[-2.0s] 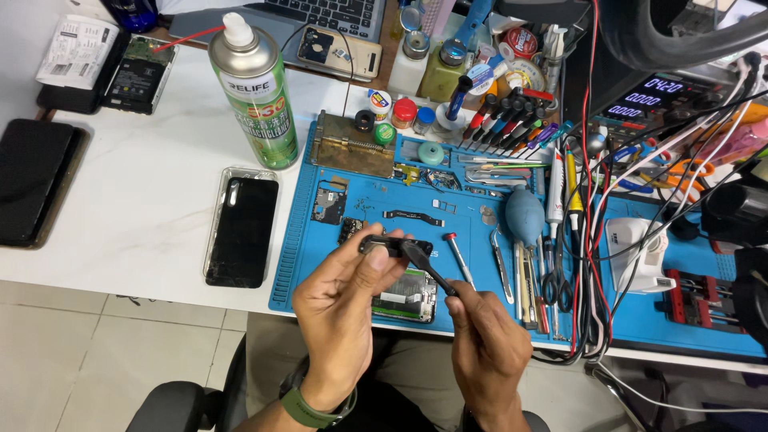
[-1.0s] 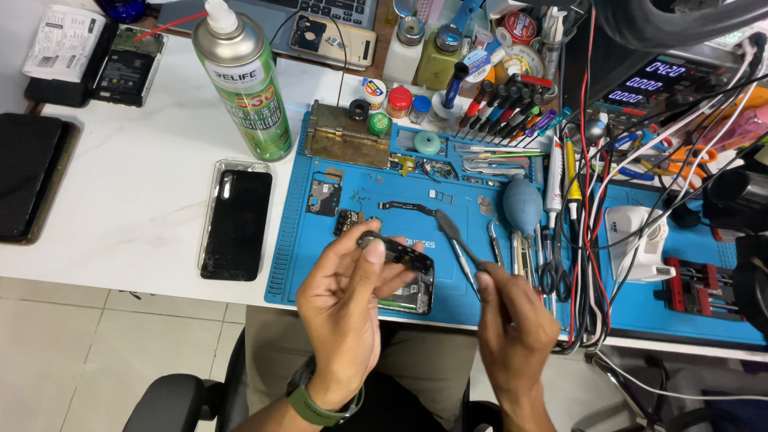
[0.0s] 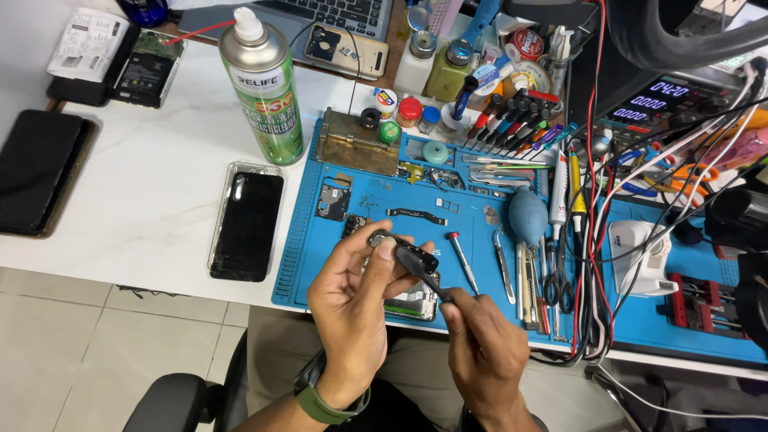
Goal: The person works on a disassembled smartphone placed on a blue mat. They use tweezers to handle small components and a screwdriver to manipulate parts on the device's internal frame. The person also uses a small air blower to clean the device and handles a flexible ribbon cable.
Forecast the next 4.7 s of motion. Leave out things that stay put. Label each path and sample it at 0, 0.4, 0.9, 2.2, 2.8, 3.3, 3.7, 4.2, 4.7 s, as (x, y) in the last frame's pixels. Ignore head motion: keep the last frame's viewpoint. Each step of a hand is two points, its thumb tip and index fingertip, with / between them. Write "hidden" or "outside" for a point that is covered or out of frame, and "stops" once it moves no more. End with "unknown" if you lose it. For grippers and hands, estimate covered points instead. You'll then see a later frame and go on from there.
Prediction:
black cleaning brush: (440, 293) (444, 294) (462, 293) (459, 298) (446, 295) (435, 293) (438, 289) (447, 287) (555, 273)
small black phone speaker module: (403, 250) (391, 242) (406, 244) (419, 281) (403, 247) (413, 255) (417, 256) (392, 239) (367, 233)
left hand: (389, 246)/(391, 226) (375, 240)/(377, 218) (391, 242)/(392, 217) (423, 281)/(382, 240) (387, 246)/(390, 223) (379, 252)/(394, 232) (380, 255)/(391, 233) (368, 241)/(364, 224) (338, 218)/(338, 207)
right hand: (453, 302)/(455, 290) (456, 308)/(448, 297) (470, 314)/(467, 302) (473, 300)/(483, 286) (445, 312)/(450, 302) (435, 307)/(442, 296) (437, 305)/(449, 293) (449, 306)/(459, 297) (551, 291)/(550, 284)

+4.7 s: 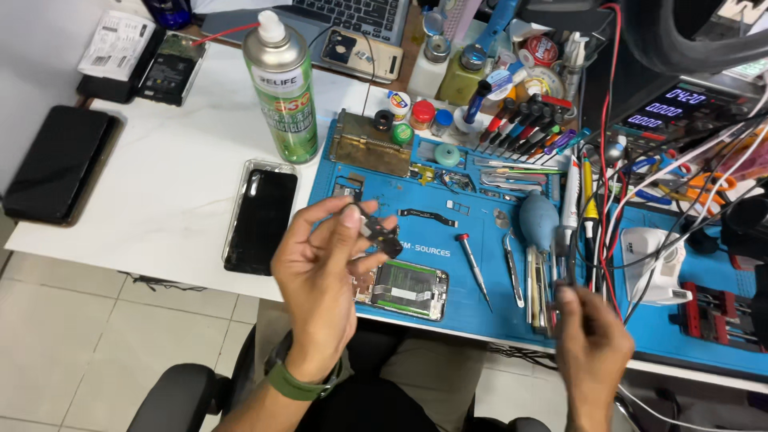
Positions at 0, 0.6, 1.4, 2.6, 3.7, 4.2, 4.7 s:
small black phone speaker module: (377, 232) (419, 265) (450, 296) (444, 294) (406, 275) (407, 269) (397, 263)
blue rubber air blower: (539, 220) (534, 210) (521, 307) (556, 263) (528, 317) (557, 225) (555, 232)
left hand: (349, 217)/(349, 206) (395, 247)/(414, 243) (439, 280)/(453, 257) (437, 281)/(447, 272) (404, 272)/(415, 246) (395, 238)/(442, 244) (385, 245)/(408, 238)
right hand: (558, 296)/(557, 290) (508, 213)/(550, 188) (537, 273)/(527, 291) (617, 247)/(577, 240) (544, 297)/(525, 304) (530, 221)/(560, 205) (483, 251)/(485, 243)

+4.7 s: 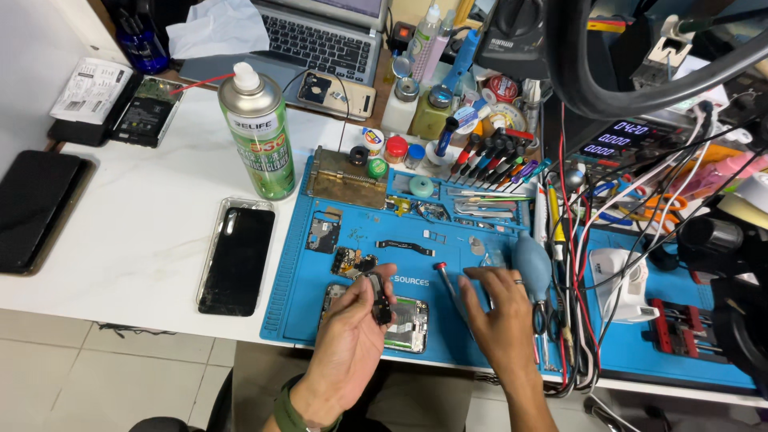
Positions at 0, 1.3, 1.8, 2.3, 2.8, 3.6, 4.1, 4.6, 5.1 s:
small black phone speaker module: (378, 298) (408, 313) (421, 332) (419, 325) (420, 324) (421, 330) (420, 330) (408, 331) (397, 332)
silver screwdriver with red cap: (452, 292) (452, 292) (452, 292) (452, 292) (452, 292) (452, 292) (467, 279) (463, 275) (442, 223)
left hand: (366, 280)/(388, 271) (411, 310)/(414, 289) (420, 361)/(408, 362) (418, 349)/(410, 338) (421, 349)/(412, 332) (419, 355)/(413, 341) (418, 353)/(424, 306) (399, 343)/(443, 299) (399, 320)/(401, 298)
right hand: (463, 281)/(465, 273) (453, 299)/(459, 286) (431, 317)/(434, 297) (428, 302)/(421, 296) (438, 303)/(427, 293) (434, 310)/(429, 308) (473, 301)/(465, 292) (459, 286)/(468, 283) (432, 217)/(460, 194)

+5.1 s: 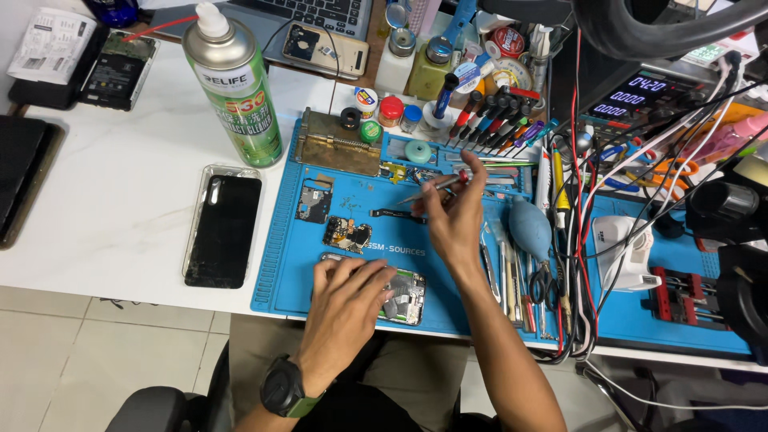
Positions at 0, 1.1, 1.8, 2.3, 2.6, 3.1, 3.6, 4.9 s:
silver screwdriver with red cap: (433, 190) (419, 195) (432, 204) (468, 270) (461, 269) (462, 269) (466, 272) (427, 270)
left hand: (392, 293)/(394, 270) (419, 393)/(434, 341) (418, 395)/(433, 342) (419, 399)/(433, 345) (419, 399)/(432, 347) stops
right hand: (428, 185)/(458, 160) (419, 189)/(444, 160) (435, 199)/(460, 172) (472, 266)/(501, 246) (467, 265)/(495, 245) (468, 267)/(496, 245) (474, 267)/(505, 251) (439, 279)/(447, 253)

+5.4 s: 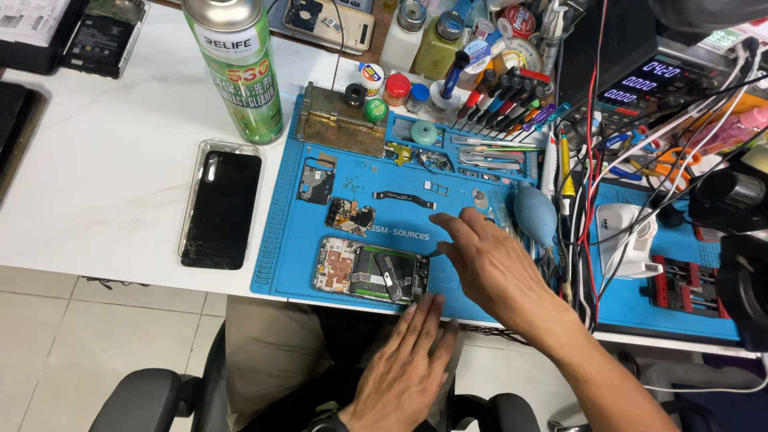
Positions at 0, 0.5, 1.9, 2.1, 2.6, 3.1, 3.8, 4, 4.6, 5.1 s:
black cleaning brush: hidden hidden hidden hidden hidden hidden (546, 272) (565, 273) (573, 259) (470, 259)
small black phone speaker module: (388, 275) (388, 275) (388, 275) (388, 275) (411, 250) (421, 236) stops
silver screwdriver with red cap: (437, 253) hidden (516, 247) (509, 254) hidden hidden (500, 282) stops
black flex ribbon cable: (404, 197) (404, 197) (404, 197) (404, 197) (404, 197) (430, 200) (419, 215) (418, 218) (420, 244) (413, 257)
left hand: (446, 363)/(453, 322) (450, 349)/(463, 311) (402, 303)/(390, 243) (401, 300)/(396, 241) (413, 267)/(425, 203) (421, 204)/(418, 196) (442, 204)/(424, 205) (424, 230)/(412, 215) (432, 249)/(436, 230) (431, 258)/(440, 252)
right hand: (441, 248)/(434, 221) (425, 245)/(431, 233) (506, 265)/(509, 238) (486, 290)/(483, 263) (461, 249)/(459, 226) (444, 212)/(438, 188) (534, 264)/(534, 251) (557, 264)/(558, 254) (573, 275)/(575, 256) (475, 274)/(470, 254)

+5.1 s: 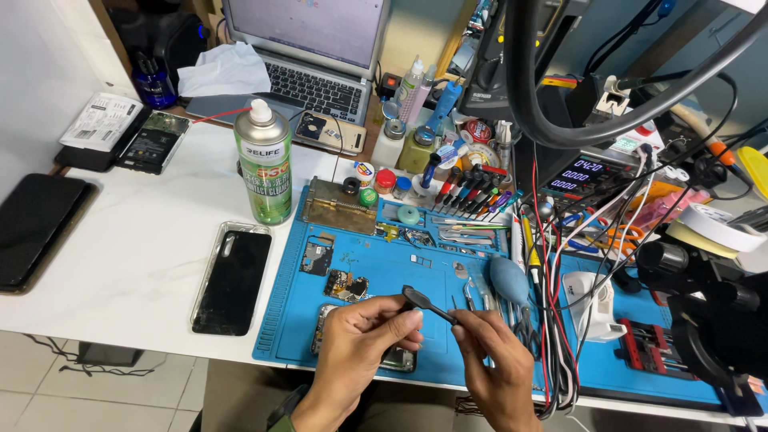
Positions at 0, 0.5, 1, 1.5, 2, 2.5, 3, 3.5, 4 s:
black cleaning brush: (451, 318) (453, 322) (458, 327) (464, 357) (462, 328) (457, 336) (437, 333) (440, 337) (442, 340)
black flex ribbon cable: (402, 311) (402, 311) (402, 311) (401, 311) (396, 339) (395, 325) hidden hidden hidden
left hand: (417, 314)/(425, 311) (426, 319)/(432, 307) (423, 322)/(428, 305) (394, 281)/(395, 288) (420, 347)/(423, 324) (399, 332)/(411, 305) (399, 331)/(413, 323) (399, 331)/(413, 316) (397, 333)/(409, 316)
right hand: (456, 332)/(451, 314) (459, 335)/(455, 317) (463, 338)/(459, 319) (413, 341)/(412, 341) (426, 329)/(427, 330) (462, 344)/(458, 332) (439, 341)/(441, 326) (444, 346)/(445, 330) (444, 347)/(447, 332)

